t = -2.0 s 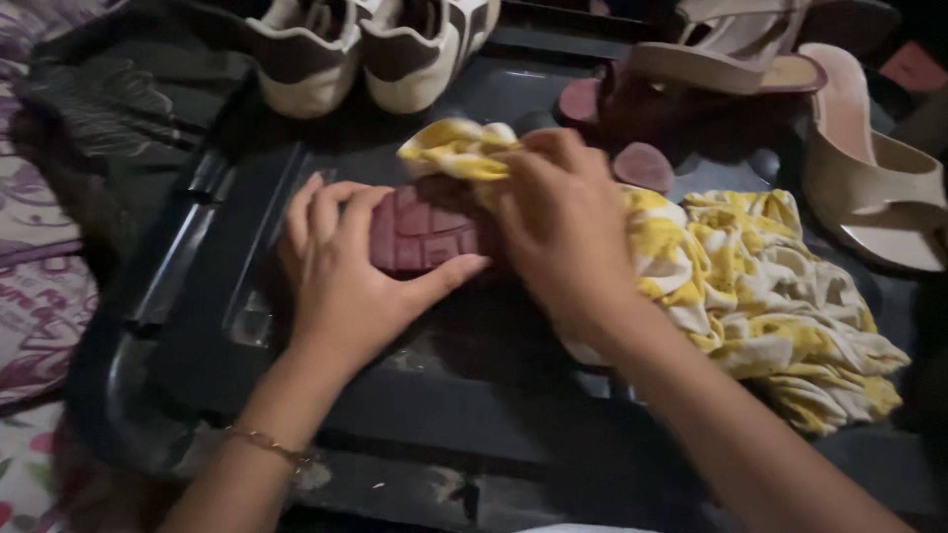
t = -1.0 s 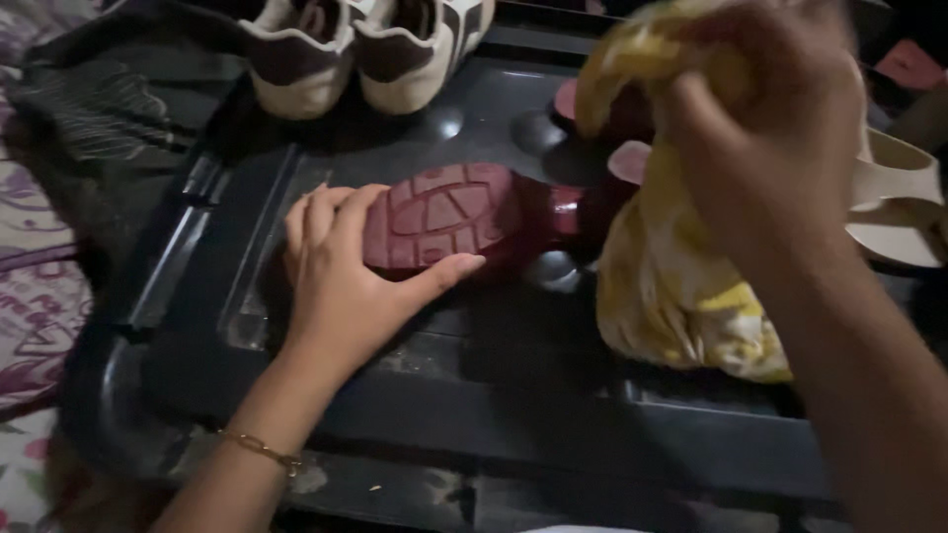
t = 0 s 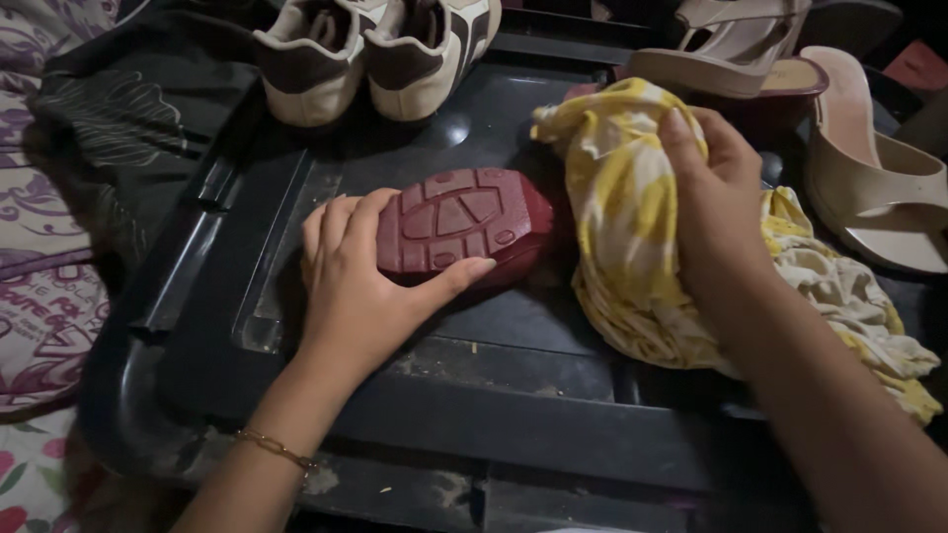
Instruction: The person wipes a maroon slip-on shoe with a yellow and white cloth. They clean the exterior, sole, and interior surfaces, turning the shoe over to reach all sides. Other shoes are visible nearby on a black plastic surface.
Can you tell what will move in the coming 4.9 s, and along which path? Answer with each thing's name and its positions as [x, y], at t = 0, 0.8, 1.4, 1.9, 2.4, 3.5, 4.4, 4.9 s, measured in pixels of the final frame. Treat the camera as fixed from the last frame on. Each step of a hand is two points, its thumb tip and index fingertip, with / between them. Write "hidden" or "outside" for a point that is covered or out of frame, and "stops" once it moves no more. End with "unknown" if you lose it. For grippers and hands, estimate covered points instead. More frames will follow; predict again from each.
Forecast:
maroon heeled slip-on shoe: [496, 222] [500, 221] [502, 223] [510, 229] [561, 211] [523, 233] [503, 253] [547, 224]
yellow and white cloth: [674, 259] [697, 283] [699, 285] [691, 275] [717, 290] [748, 306] [761, 306] [741, 307]
left hand: [480, 277]/[395, 198] [480, 276]/[396, 201] [481, 277]/[395, 205] [478, 276]/[398, 201] [451, 265]/[416, 199] [489, 218]/[458, 235] [480, 215]/[468, 188] [486, 220]/[468, 193]
right hand: [672, 121]/[648, 119] [631, 133]/[627, 123] [618, 150]/[647, 125] [673, 101]/[663, 113] [398, 318]/[374, 267] [627, 275]/[601, 184] [557, 280]/[531, 193] [739, 236]/[743, 183]

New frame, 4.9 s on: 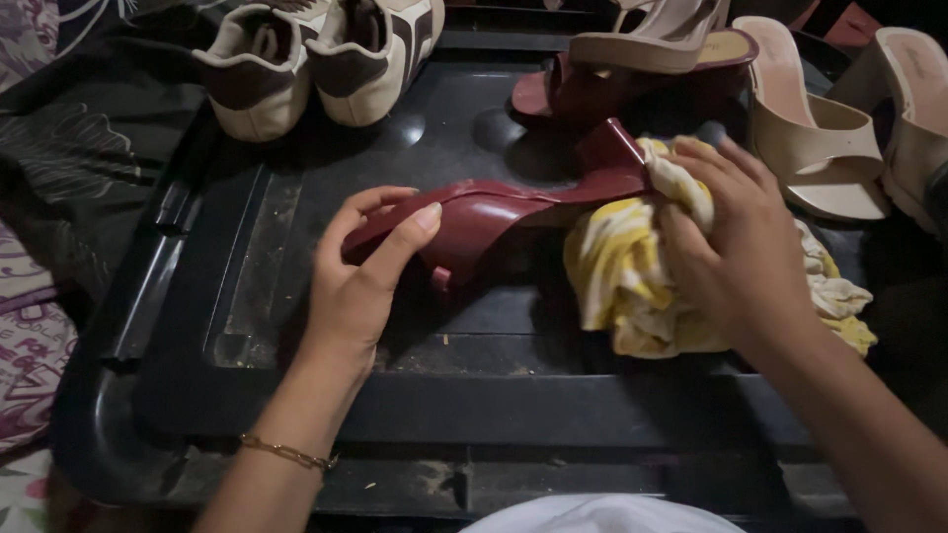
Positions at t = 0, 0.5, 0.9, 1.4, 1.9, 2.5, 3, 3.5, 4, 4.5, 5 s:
maroon heeled slip-on shoe: [489, 215] [620, 176] [491, 222] [491, 214] [494, 210] [491, 208] [493, 202] [446, 224] [485, 204] [490, 191] [479, 201]
yellow and white cloth: [681, 274] [675, 262] [709, 257] [691, 269] [684, 262] [689, 277] [683, 258] [688, 270] [676, 276] [670, 247] [694, 271]
left hand: [427, 217]/[412, 193] [433, 223]/[409, 188] [432, 219]/[409, 193] [439, 214]/[414, 195] [443, 216]/[422, 198] [439, 207]/[412, 188] [434, 202]/[410, 187] [429, 204]/[412, 187] [440, 212]/[430, 194] [438, 220]/[429, 188] [429, 234]/[428, 216]
right hand: [671, 207]/[671, 157] [430, 252]/[417, 169] [606, 272]/[578, 185] [657, 166]/[649, 200] [614, 140]/[614, 174] [623, 149]/[634, 158] [706, 70]/[699, 91] [453, 169]/[490, 147] [600, 152]/[630, 150] [603, 117]/[626, 134] [543, 197]/[558, 150]

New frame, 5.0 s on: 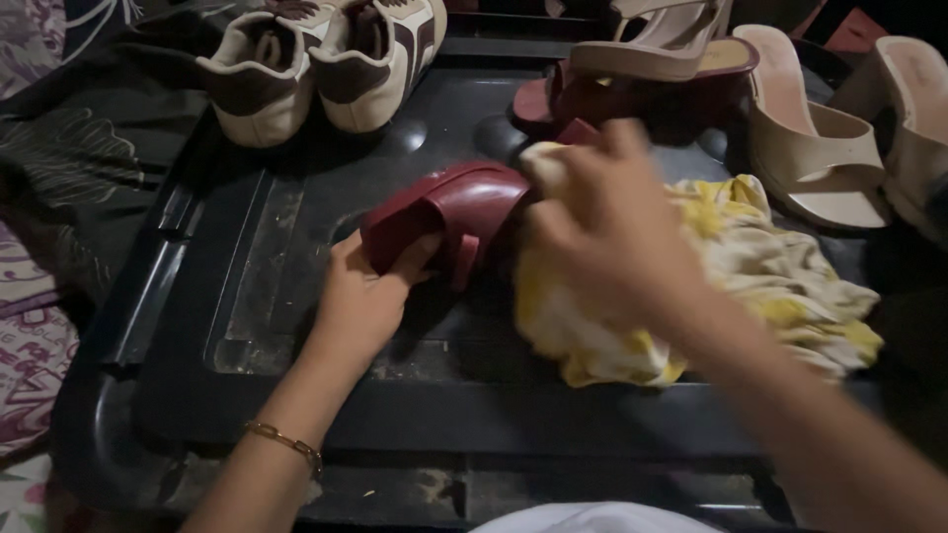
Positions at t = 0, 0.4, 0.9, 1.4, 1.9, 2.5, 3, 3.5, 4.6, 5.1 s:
maroon heeled slip-on shoe: [481, 207] [411, 218] [495, 221] [453, 228] [490, 224] [479, 228] [514, 215] [455, 253] [483, 259] [479, 261]
yellow and white cloth: [696, 281] [664, 284] [660, 265] [615, 283] [632, 262] [635, 258] [712, 221] [663, 186] [677, 171] [645, 193]
left hand: [431, 240]/[431, 222] [436, 231]/[437, 210] [376, 204]/[379, 184] [492, 265]/[414, 141] [496, 282]/[429, 185] [490, 273]/[432, 184] [513, 286]/[437, 188] [509, 281]/[435, 186] [497, 300]/[424, 162] [487, 310]/[418, 180]
right hand: [546, 206]/[561, 158] [465, 250]/[436, 170] [670, 107]/[671, 107] [483, 249]/[477, 213] [612, 200]/[602, 182] [715, 164]/[704, 173] [624, 106]/[606, 96] [483, 259]/[466, 251] [468, 239]/[440, 241] [538, 235]/[502, 237]

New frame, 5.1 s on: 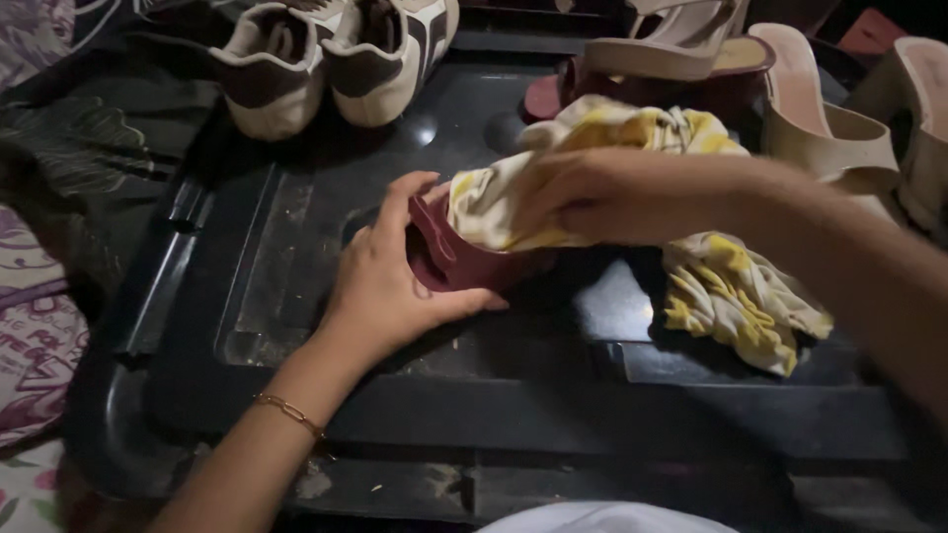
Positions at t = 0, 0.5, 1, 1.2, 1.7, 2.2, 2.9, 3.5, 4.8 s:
maroon heeled slip-on shoe: [489, 259] [488, 260] [484, 264] [496, 267] [508, 241] [510, 240] [528, 226] [529, 226] [501, 255]
yellow and white cloth: [659, 192] [684, 181] [689, 176] [677, 174] [695, 204] [678, 191] [703, 213] [727, 205] [695, 163]
left hand: [497, 308]/[429, 177] [504, 301]/[426, 172] [501, 302]/[435, 183] [508, 315]/[450, 194] [515, 310]/[447, 189] [514, 307]/[447, 188] [517, 305]/[446, 187] [516, 303]/[447, 187] [512, 311]/[452, 198]
right hand: [550, 233]/[513, 235] [494, 239]/[468, 231] [440, 200]/[464, 249] [480, 189]/[492, 238] [574, 212]/[563, 193] [605, 220]/[588, 203] [613, 174]/[619, 129] [619, 172]/[608, 127] [453, 187]/[472, 263]

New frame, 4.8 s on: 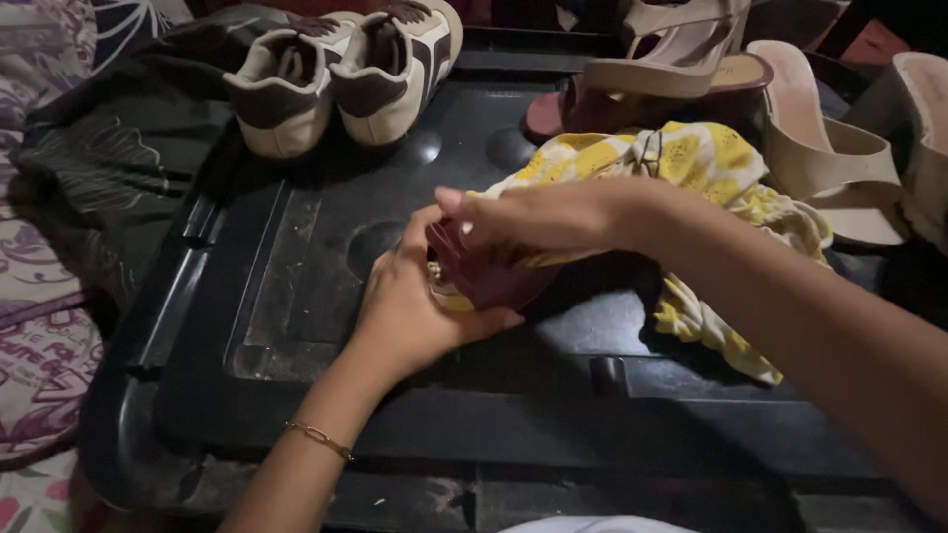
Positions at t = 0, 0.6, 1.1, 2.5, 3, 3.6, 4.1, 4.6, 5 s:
maroon heeled slip-on shoe: [501, 269] [498, 278] [508, 276] [496, 275] [487, 286] [500, 277] [510, 257] [535, 237] [559, 228]
yellow and white cloth: [689, 181] [684, 194] [691, 191] [664, 189] [667, 197] [671, 195] [681, 205] [701, 239] [704, 234]
left hand: [512, 325]/[453, 215] [517, 319]/[457, 215] [515, 323]/[453, 215] [514, 326]/[443, 211] [514, 324]/[454, 220] [518, 323]/[451, 214] [519, 321]/[455, 215] [521, 312]/[453, 219] [529, 285]/[476, 221]
right hand: [453, 205]/[473, 278] [485, 220]/[497, 248] [447, 208]/[473, 277] [514, 240]/[513, 249] [467, 250]/[476, 270] [474, 228]/[504, 278] [567, 219]/[560, 177] [625, 122]/[617, 120] [714, 56]/[624, 99]

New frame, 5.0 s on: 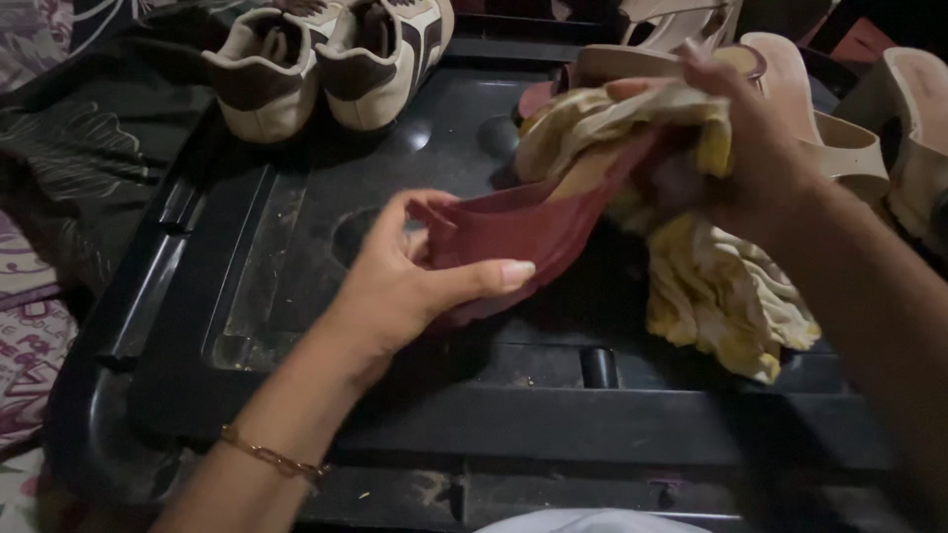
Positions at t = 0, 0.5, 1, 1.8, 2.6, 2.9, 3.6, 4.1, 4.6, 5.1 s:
maroon heeled slip-on shoe: [548, 215] [579, 215] [611, 216] [520, 209] [499, 220] [482, 260] [472, 223] [474, 236] [438, 253] [431, 246]
yellow and white cloth: [696, 222] [685, 219] [677, 216] [686, 215] [706, 198] [675, 182] [701, 193] [679, 187] [674, 195] [659, 191]
left hand: [515, 273]/[463, 208] [560, 300]/[484, 226] [543, 277]/[499, 236] [518, 281]/[451, 182] [511, 287]/[421, 178] [520, 283]/[428, 172] [492, 258]/[431, 194] [504, 249]/[439, 187] [485, 244]/[432, 182] [483, 260]/[417, 171]
right hand: [708, 35]/[616, 82] [704, 118]/[663, 126] [752, 82]/[661, 71] [608, 154]/[605, 139] [553, 204]/[544, 177] [476, 162]/[469, 129] [511, 138]/[502, 126] [448, 175]/[441, 158] [421, 216]/[427, 182] [413, 193]/[425, 186]

